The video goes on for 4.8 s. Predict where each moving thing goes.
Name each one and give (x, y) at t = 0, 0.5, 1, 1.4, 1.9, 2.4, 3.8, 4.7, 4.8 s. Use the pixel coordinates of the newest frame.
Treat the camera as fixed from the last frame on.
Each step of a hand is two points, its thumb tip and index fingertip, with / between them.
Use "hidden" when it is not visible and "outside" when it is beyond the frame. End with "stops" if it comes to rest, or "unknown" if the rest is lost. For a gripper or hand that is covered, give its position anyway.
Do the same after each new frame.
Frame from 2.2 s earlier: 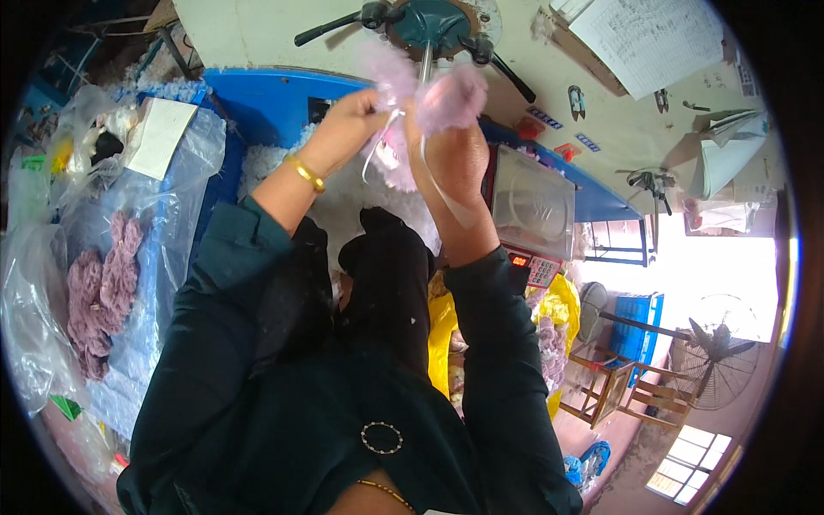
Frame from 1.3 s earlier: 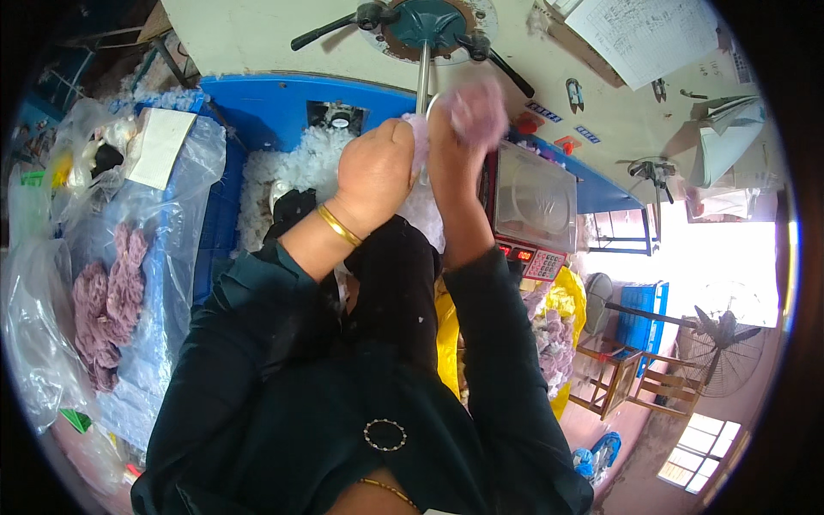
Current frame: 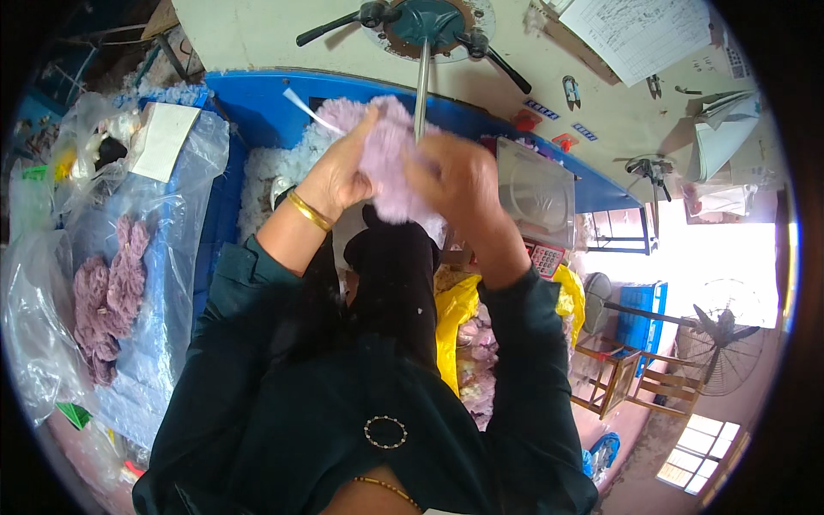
purple plush bunny: (393, 157) (402, 131) (394, 130) (410, 110) (410, 111) (398, 102) (415, 121) (413, 124) (404, 145)
left hand: (381, 120)/(413, 138) (401, 185)/(395, 159) (413, 160)/(414, 150) (415, 107)/(407, 119) (418, 159)/(420, 136) (411, 141)/(411, 118) (421, 140)/(424, 128) (424, 143)/(408, 114) (417, 163)/(399, 125)
right hand: (406, 168)/(426, 169) (413, 115)/(430, 125) (410, 93)/(423, 102) (414, 70)/(425, 81) (427, 123)/(433, 139) (418, 103)/(429, 121) (411, 130)/(429, 113) (432, 95)/(423, 93) (420, 112)/(419, 104)

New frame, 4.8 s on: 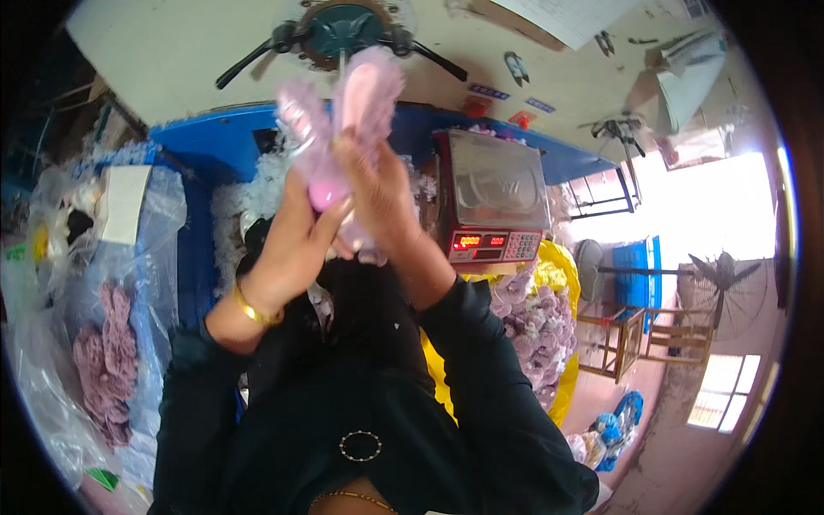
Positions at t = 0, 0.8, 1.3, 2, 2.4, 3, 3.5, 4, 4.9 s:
purple plush bunny: (337, 167) (489, 182) (496, 183) (393, 206) (373, 82) (473, 206) hidden hidden hidden
purple plush bunny: (118, 337) (118, 337) (118, 337) (118, 337) (118, 337) (118, 337) (132, 263) (298, 251) (319, 284)
left hand: (349, 186)/(327, 148) (328, 267)/(334, 242) (243, 274)/(245, 267) (360, 306)/(346, 238) (376, 128)/(366, 100) (209, 268)/(193, 261) (168, 273)/(155, 269) (300, 256)/(299, 229) (321, 295)/(312, 261)
right hand: (342, 131)/(346, 120) (479, 177)/(493, 166) (544, 164)/(553, 181) (385, 238)/(392, 188) (379, 86)/(376, 73) (464, 232)/(489, 194) (421, 264)/(415, 243) (316, 245)/(318, 229) (342, 314)/(317, 269)

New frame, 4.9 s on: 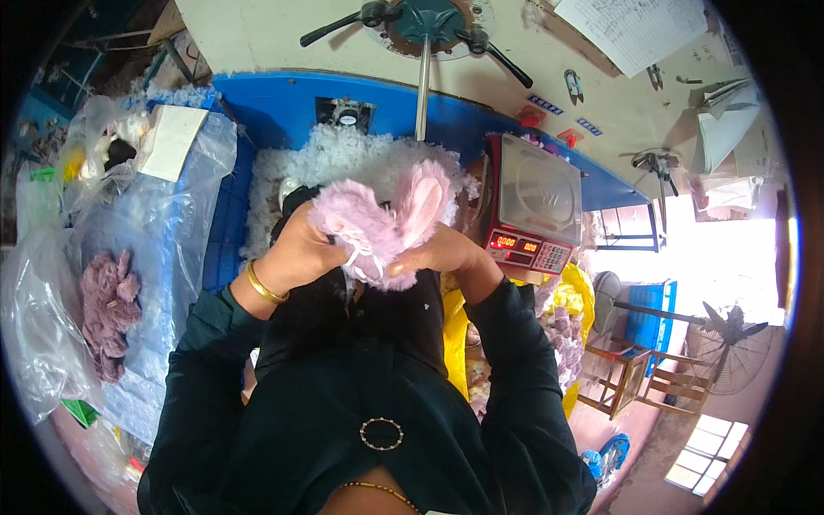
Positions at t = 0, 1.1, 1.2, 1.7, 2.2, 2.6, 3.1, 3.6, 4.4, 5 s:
purple plush bunny: (379, 236) (394, 187) (398, 158) (410, 119) (422, 138) (426, 111) (408, 164) (394, 195) (401, 121) (394, 119)
left hand: (370, 253)/(367, 220) (384, 178)/(387, 160) (391, 150)/(392, 130) (397, 92)/(408, 93) (395, 151)/(395, 129) (423, 138)/(407, 110) (391, 145)/(391, 139) (391, 138)/(414, 155) (400, 131)/(406, 131) (408, 154)/(406, 143)
right hand: (388, 274)/(368, 230) (415, 196)/(421, 165) (422, 166)/(429, 142) (434, 55)/(451, 55) (437, 138)/(443, 113) (442, 57)/(444, 60) (449, 142)/(426, 135) (398, 210)/(418, 201) (411, 96)/(428, 103) (414, 93)/(425, 105)

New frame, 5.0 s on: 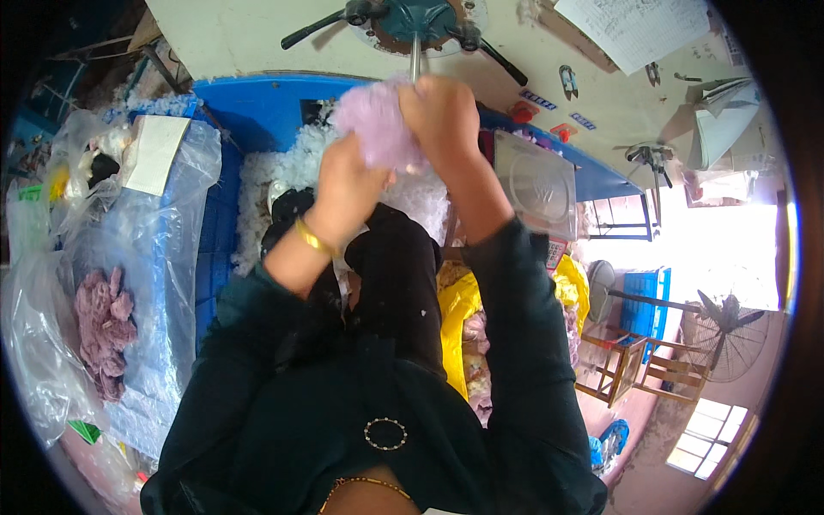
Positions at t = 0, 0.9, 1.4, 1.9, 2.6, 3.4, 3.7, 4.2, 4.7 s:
purple plush bunny: (382, 125) (397, 97) (387, 134) (437, 131) (390, 123) (393, 113) (393, 171) (537, 191) (439, 200)
left hand: (399, 159)/(396, 147) (400, 167)/(408, 136) (395, 174)/(400, 141) (424, 109)/(440, 112) (413, 153)/(399, 114) (418, 146)/(397, 104) (385, 215)/(378, 170) (331, 236)/(333, 225) (382, 282)/(371, 245)
right hand: (402, 94)/(415, 105) (410, 112)/(428, 123) (404, 118)/(419, 132) (455, 101)/(449, 106) (386, 169)/(413, 110) (382, 155)/(407, 108) (408, 213)/(431, 152) (566, 177)/(575, 184) (443, 209)/(447, 181)

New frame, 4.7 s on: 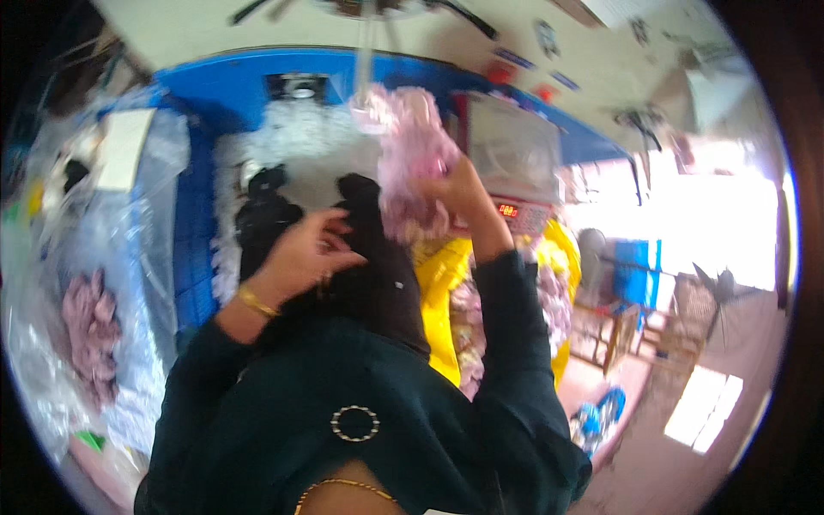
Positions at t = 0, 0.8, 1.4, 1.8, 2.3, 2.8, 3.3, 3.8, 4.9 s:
purple plush bunny: (415, 167) (407, 37) hidden hidden hidden hidden hidden hidden hidden
purple plush bunny: (90, 322) (90, 322) (90, 322) (87, 309) (234, 214) (340, 217) (345, 115) (360, 88) (368, 108)
left hand: (354, 256)/(342, 217) (401, 97)/(383, 75) (134, 264)/(123, 254) (99, 316)/(90, 309) (240, 217)/(244, 189) (333, 200)/(334, 174) (344, 96)/(347, 77) (343, 64)/(350, 66) (359, 138)/(340, 111)
right hand: (417, 175)/(421, 147) (424, 30)/(415, 19) (495, 227)/(509, 208) (478, 226)/(476, 208) (277, 224)/(265, 201) (370, 212)/(353, 187) (384, 112)/(387, 92) (388, 44)/(399, 34) (397, 46)/(397, 45)

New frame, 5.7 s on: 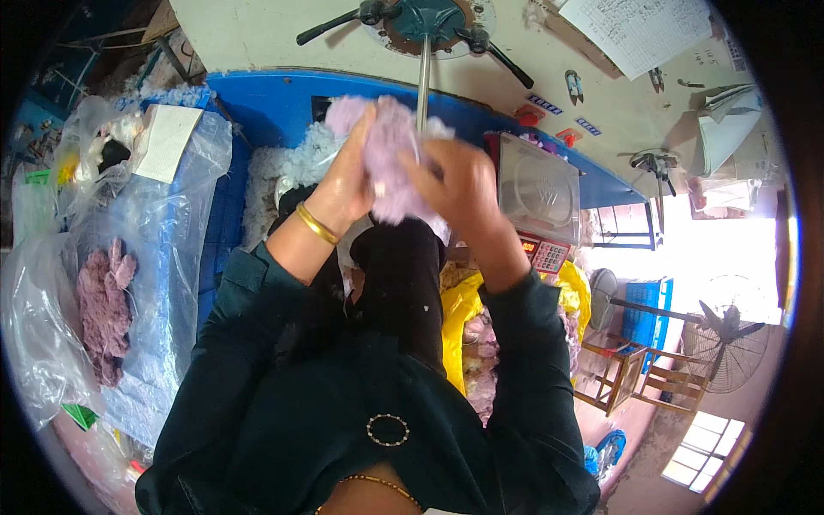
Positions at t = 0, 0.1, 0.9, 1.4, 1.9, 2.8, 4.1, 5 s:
purple plush bunny: (393, 157) (408, 108) (406, 107) (406, 104) (411, 99) (403, 123) (402, 129) (429, 113)
left hand: (379, 113)/(409, 127) (389, 110)/(410, 120) (400, 109)/(410, 110) (410, 122)/(409, 114) (419, 156)/(418, 131) (407, 177)/(412, 140) (420, 162)/(396, 116) (428, 106)/(410, 103)
right hand: (402, 166)/(426, 165) (412, 108)/(433, 111) (410, 65)/(425, 74) (410, 60)/(423, 72) (425, 121)/(430, 130) (418, 131)/(438, 144) (385, 169)/(422, 111) (412, 114)/(431, 82)

